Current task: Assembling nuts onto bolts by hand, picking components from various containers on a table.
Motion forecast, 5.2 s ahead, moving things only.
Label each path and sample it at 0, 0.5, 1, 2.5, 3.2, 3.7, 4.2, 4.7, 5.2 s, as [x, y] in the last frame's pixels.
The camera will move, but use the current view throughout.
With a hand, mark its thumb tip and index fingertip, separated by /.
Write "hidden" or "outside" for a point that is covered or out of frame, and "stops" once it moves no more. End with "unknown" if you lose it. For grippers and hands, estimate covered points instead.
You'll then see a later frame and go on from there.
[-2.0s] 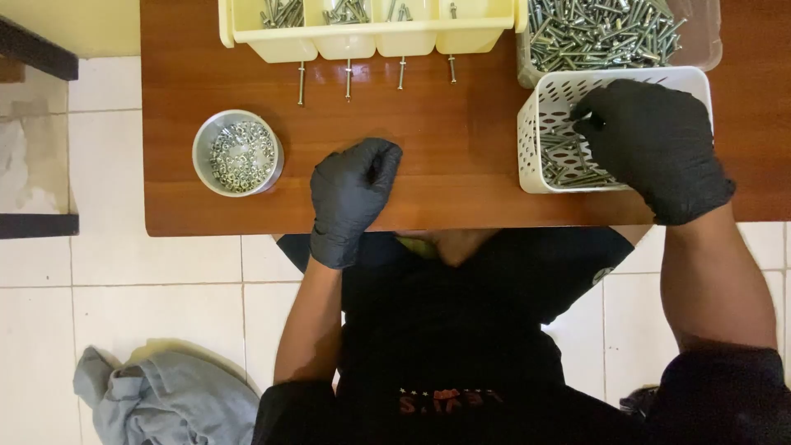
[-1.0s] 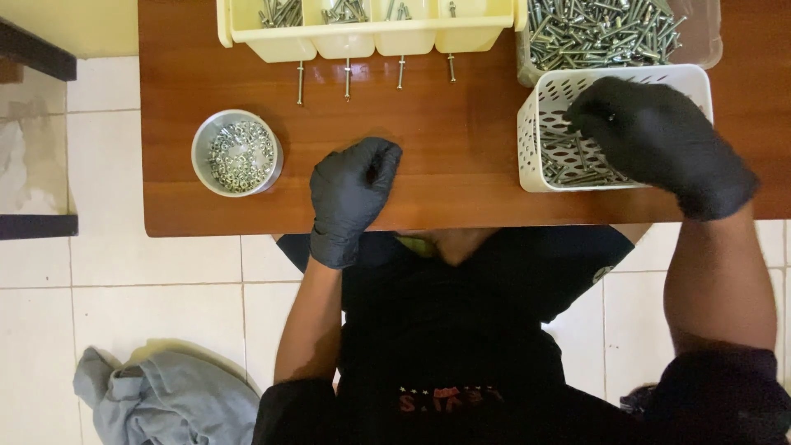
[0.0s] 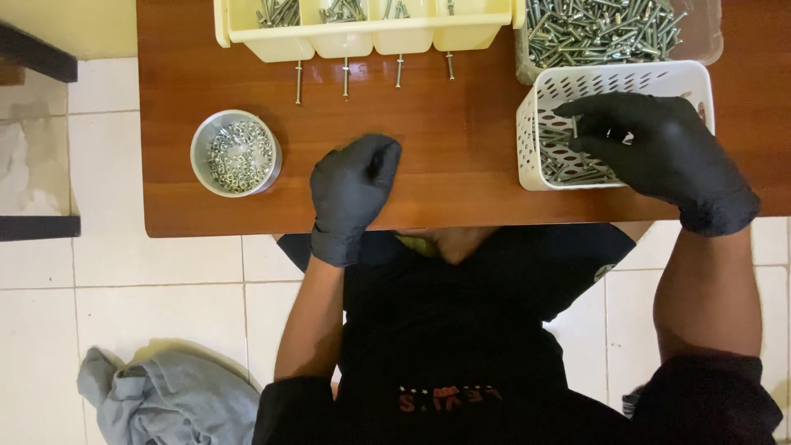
short bolt with nut: [450, 66] [450, 66] [449, 61] [419, 140] [420, 155] stops
short plain bolt: [576, 126] [578, 123] [577, 125] [433, 139] [430, 155] stops
left hand: [389, 148]/[390, 150] [431, 109]/[415, 129] [432, 75]/[440, 63] [414, 147]/[418, 151] [418, 151]/[419, 150] [422, 156]/[424, 164] [424, 155]/[424, 166] [423, 152]/[423, 160] [423, 153]/[425, 159]
right hand: [583, 140]/[578, 113] [583, 140]/[576, 105] [581, 140]/[579, 116] [428, 141]/[434, 119] [429, 145]/[432, 129] [428, 145]/[429, 126] [428, 147]/[427, 133] stops

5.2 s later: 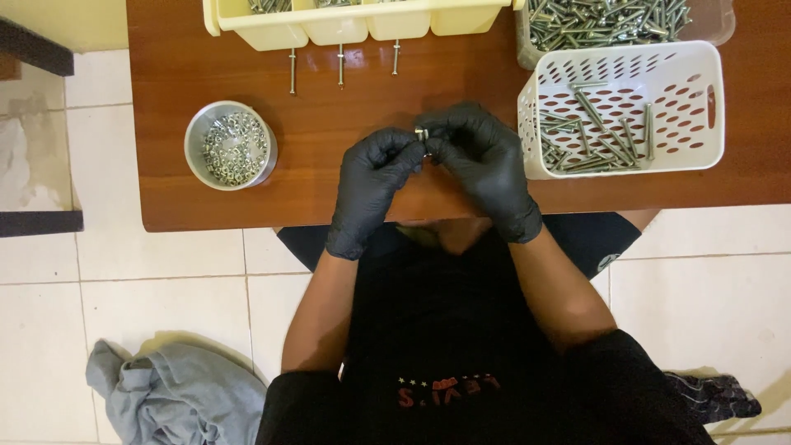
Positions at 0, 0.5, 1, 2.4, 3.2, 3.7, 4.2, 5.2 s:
short bolt with nut: [419, 138] [419, 137] [421, 137] [436, 96] [436, 46] stops
short plain bolt: [426, 141] [427, 141] [427, 140] [464, 125] [590, 113] [676, 106] [623, 112] hidden
left hand: [422, 142]/[424, 148] [420, 140]/[422, 148] [422, 144]/[423, 149] [435, 100]/[429, 109] [451, 62]/[424, 65] [448, 50]/[423, 58] [449, 52]/[425, 61] [310, 133]/[322, 129]
right hand: [428, 135]/[427, 120] [427, 135]/[426, 120] [430, 134]/[428, 122] [468, 118]/[466, 101] [439, 181]/[436, 165] [655, 106]/[674, 104] [600, 114]/[591, 105] [572, 116]/[545, 102]

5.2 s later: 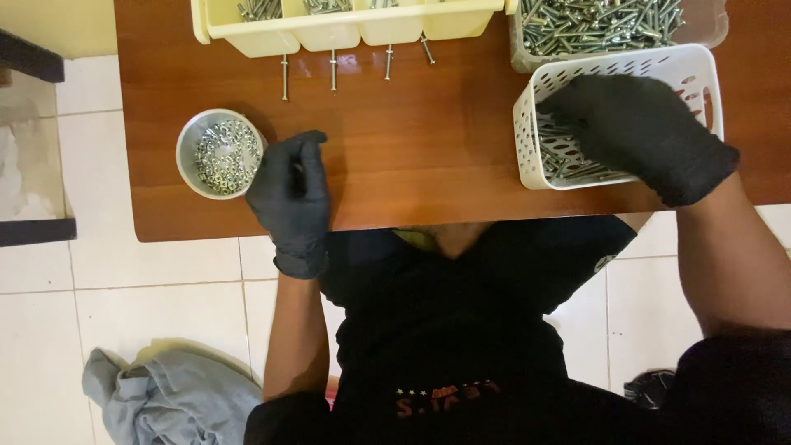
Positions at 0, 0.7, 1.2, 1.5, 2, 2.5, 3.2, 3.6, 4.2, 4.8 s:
short bolt with nut: [428, 51] [428, 51] [428, 51] [428, 51] [428, 51] [428, 51] [430, 50] [444, 60] stops
medium plain bolt: hidden hidden hidden hidden [584, 152] [417, 156] [458, 134] [457, 133] [461, 133] [449, 143]
left hand: [304, 142]/[316, 137] [337, 150]/[336, 146] [336, 150]/[338, 146] [336, 151]/[339, 147] [309, 152]/[316, 139] [199, 131]/[190, 116] [408, 86]/[419, 84] [445, 70]/[431, 79] [418, 45]/[403, 61] [380, 49]/[374, 88]
right hand: [568, 121]/[541, 106] [557, 146]/[555, 134] [554, 150]/[559, 162] [576, 115]/[553, 94] [569, 167]/[589, 139] [415, 156]/[397, 137] [457, 146]/[457, 117] [455, 148]/[456, 117] [460, 144]/[461, 112] [455, 145]/[450, 111]

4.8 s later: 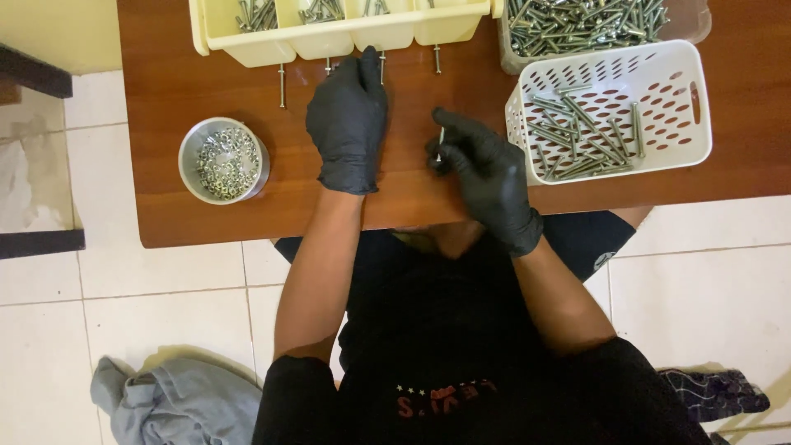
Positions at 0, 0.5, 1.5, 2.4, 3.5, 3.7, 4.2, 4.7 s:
long bolt with nut: [328, 68] [310, 49] [392, 122] [406, 139] stops
medium plain bolt: [440, 143] [421, 153] [410, 133] [413, 141] stops
left hand: [372, 56]/[368, 94] [309, 49]/[318, 75] [387, 124]/[389, 126] [403, 138]/[406, 143] stops
right hand: [446, 145]/[439, 113] [423, 160]/[412, 138] [404, 140]/[413, 107] [408, 144]/[413, 115] [406, 143]/[415, 115] [407, 143]/[413, 116] [407, 144]/[414, 116] [408, 143]/[423, 108]

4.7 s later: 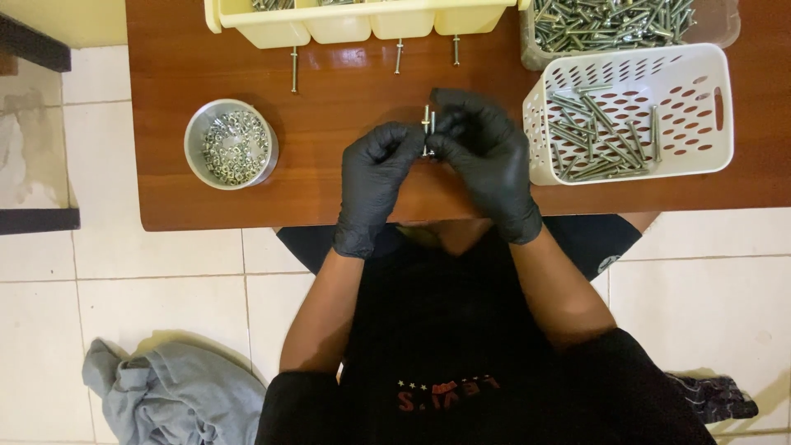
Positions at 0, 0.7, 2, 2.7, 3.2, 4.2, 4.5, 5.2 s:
short bolt with nut: [456, 51] [456, 51] [456, 51] [456, 51] [461, 58] [445, 85] [458, 43] [458, 52]
long bolt with nut: [425, 130] [425, 128] [336, 55] [341, 64] stops
medium plain bolt: [433, 130] [431, 130] [426, 130] [436, 140] [465, 119] stops
left hand: [422, 130]/[424, 134] [422, 131]/[424, 134] [336, 63]/[334, 74] [415, 55]/[422, 63] [455, 73]/[443, 85] [441, 95]/[434, 102] [456, 50]/[445, 58] [408, 60]/[385, 74]
right hand: [424, 135]/[442, 99] [427, 132]/[435, 105] [433, 138]/[429, 109] [429, 139]/[427, 139] [465, 120]/[470, 104] [470, 112]/[474, 89] [467, 122]/[466, 106] [470, 117]/[466, 95]

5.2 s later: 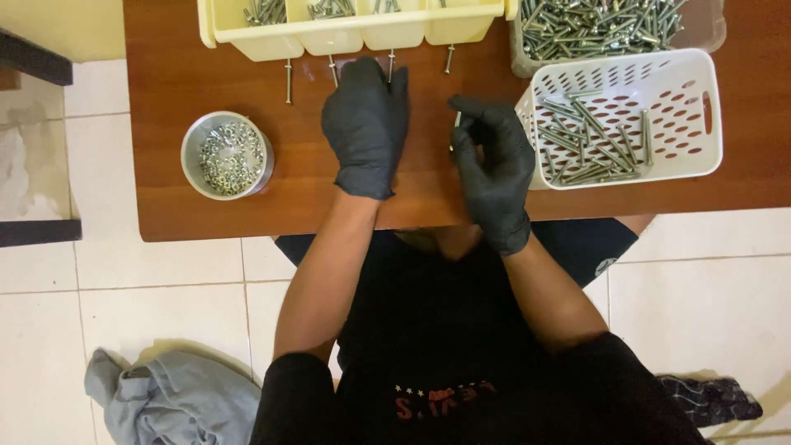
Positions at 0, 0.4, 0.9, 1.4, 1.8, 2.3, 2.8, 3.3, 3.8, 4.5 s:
medium bolt with nut: [391, 67] [414, 97] [424, 138] [429, 141] [431, 141] [427, 140] [424, 138] [407, 133] stops
medium plain bolt: [456, 126] [452, 124] [454, 124] [449, 128] [442, 132] [430, 141] [428, 143] [414, 133] stops
left hand: [401, 70]/[379, 84] [403, 109]/[407, 120] [415, 143]/[418, 150] [420, 152]/[423, 155] [427, 147]/[425, 151] [421, 146]/[422, 151] [424, 149]/[424, 148] [413, 143]/[411, 141] [414, 146]/[416, 147] [412, 143]/[414, 151]
right hand: [460, 126]/[456, 105] [451, 125]/[457, 95] [452, 120]/[465, 98] [451, 128]/[455, 97] [442, 130]/[445, 102] [432, 140]/[436, 112] [432, 141]/[440, 129] [426, 153]/[429, 141] [429, 152]/[436, 149] [427, 149]/[429, 148]

